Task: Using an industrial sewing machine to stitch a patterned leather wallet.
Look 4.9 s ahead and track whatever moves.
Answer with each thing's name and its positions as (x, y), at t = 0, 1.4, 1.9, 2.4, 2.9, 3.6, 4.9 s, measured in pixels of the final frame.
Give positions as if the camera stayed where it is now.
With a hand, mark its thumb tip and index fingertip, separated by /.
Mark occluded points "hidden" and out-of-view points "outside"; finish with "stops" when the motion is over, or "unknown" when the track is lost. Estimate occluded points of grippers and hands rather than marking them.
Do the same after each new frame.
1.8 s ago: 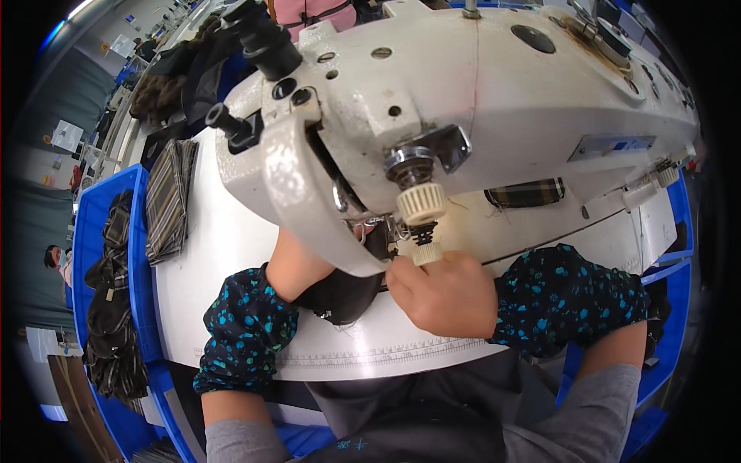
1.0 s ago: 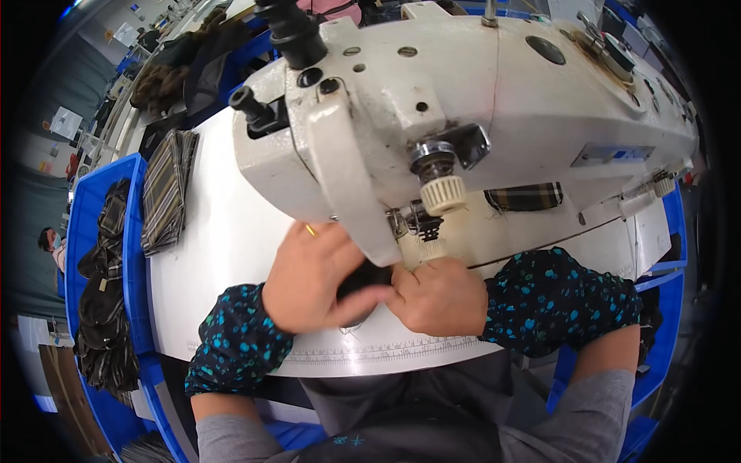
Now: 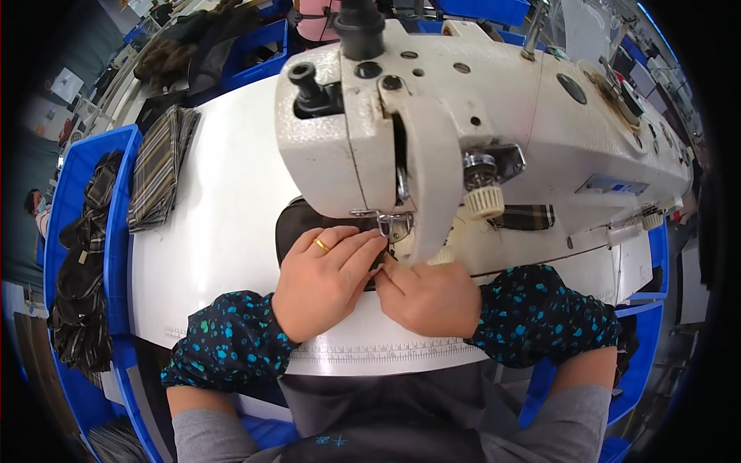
dark zippered wallet piece: (328, 241) (334, 233) (330, 230) (326, 240) (320, 220) (325, 216) (327, 229)
left hand: (367, 271)/(379, 241) (375, 276)/(371, 236) (366, 257)/(371, 244) (364, 273)/(374, 259) (360, 240)/(365, 225) (368, 252)/(372, 230) (360, 248)/(364, 218)
right hand: (395, 289)/(390, 274) (392, 252)/(387, 242) (393, 275)/(399, 265) (394, 295)/(398, 288) (400, 272)/(391, 248) (393, 241)/(392, 241) (400, 274)/(384, 251)

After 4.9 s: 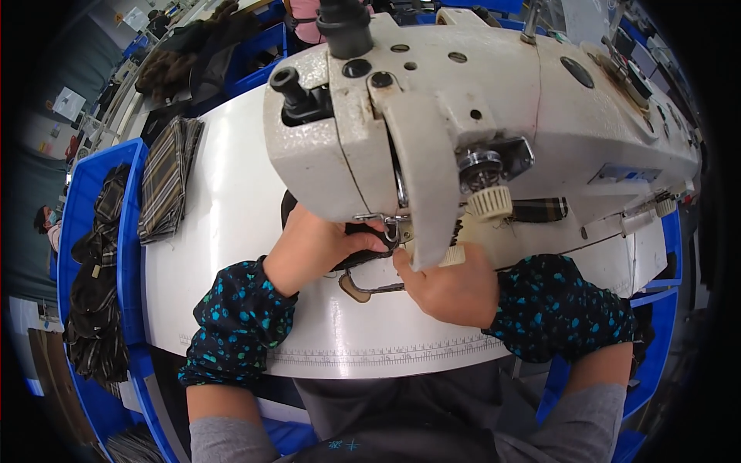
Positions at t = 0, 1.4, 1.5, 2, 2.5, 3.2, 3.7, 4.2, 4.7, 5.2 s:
dark zippered wallet piece: (338, 231) (342, 260) (344, 263) (344, 276) (361, 280) (353, 265) (353, 263) (342, 247) (351, 244) (351, 241)
left hand: (372, 249)/(375, 218) (369, 225)/(355, 207) (362, 230)/(353, 207) (364, 237)/(359, 218) (378, 300)/(391, 249) (367, 296)/(391, 256) (365, 293)/(390, 270) (379, 273)/(395, 246) (347, 258)/(364, 237) (367, 273)/(385, 254)
right hand: (414, 274)/(397, 250) (407, 280)/(389, 246) (409, 285)/(392, 252) (397, 307)/(398, 294) (405, 312)/(413, 298) (406, 317)/(406, 296) (409, 324)/(406, 298) (411, 308)/(411, 287) (412, 296)/(421, 293) (409, 307)/(406, 292)

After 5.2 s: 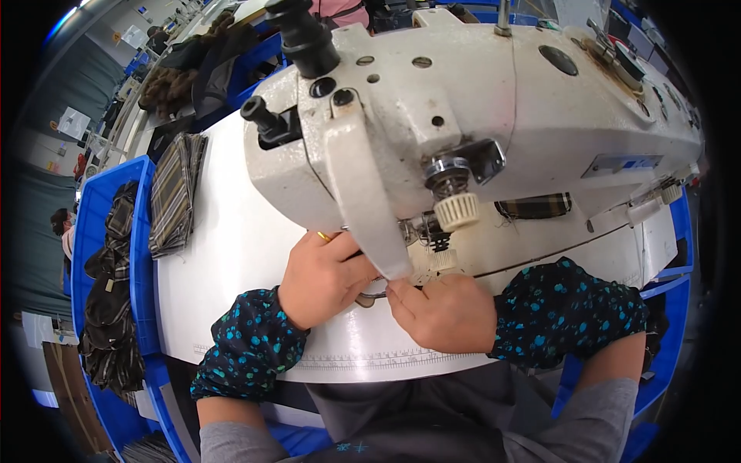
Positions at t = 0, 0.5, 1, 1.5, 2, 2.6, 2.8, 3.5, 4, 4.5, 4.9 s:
dark zippered wallet piece: (353, 248) (356, 248) (352, 239) (342, 236) (339, 239) (335, 248) (335, 249) (341, 248) (342, 255) (342, 263) (341, 265)
left hand: (371, 278)/(387, 258) (371, 281)/(385, 266) (372, 276)/(391, 261) (369, 254)/(380, 243) (361, 252)/(378, 236) (370, 254)/(379, 247) (367, 250)/(375, 240) (359, 277)/(353, 264) (352, 277)/(374, 258) (358, 288)/(378, 268) (375, 299)/(395, 279)
right hand: (414, 310)/(410, 296) (414, 310)/(401, 292) (411, 305)/(400, 288) (411, 284)/(393, 260) (405, 282)/(388, 263) (408, 286)/(395, 269) (407, 282)/(395, 264) (411, 283)/(401, 267) (403, 313)/(398, 299) (408, 318)/(406, 299) (411, 323)/(409, 304)

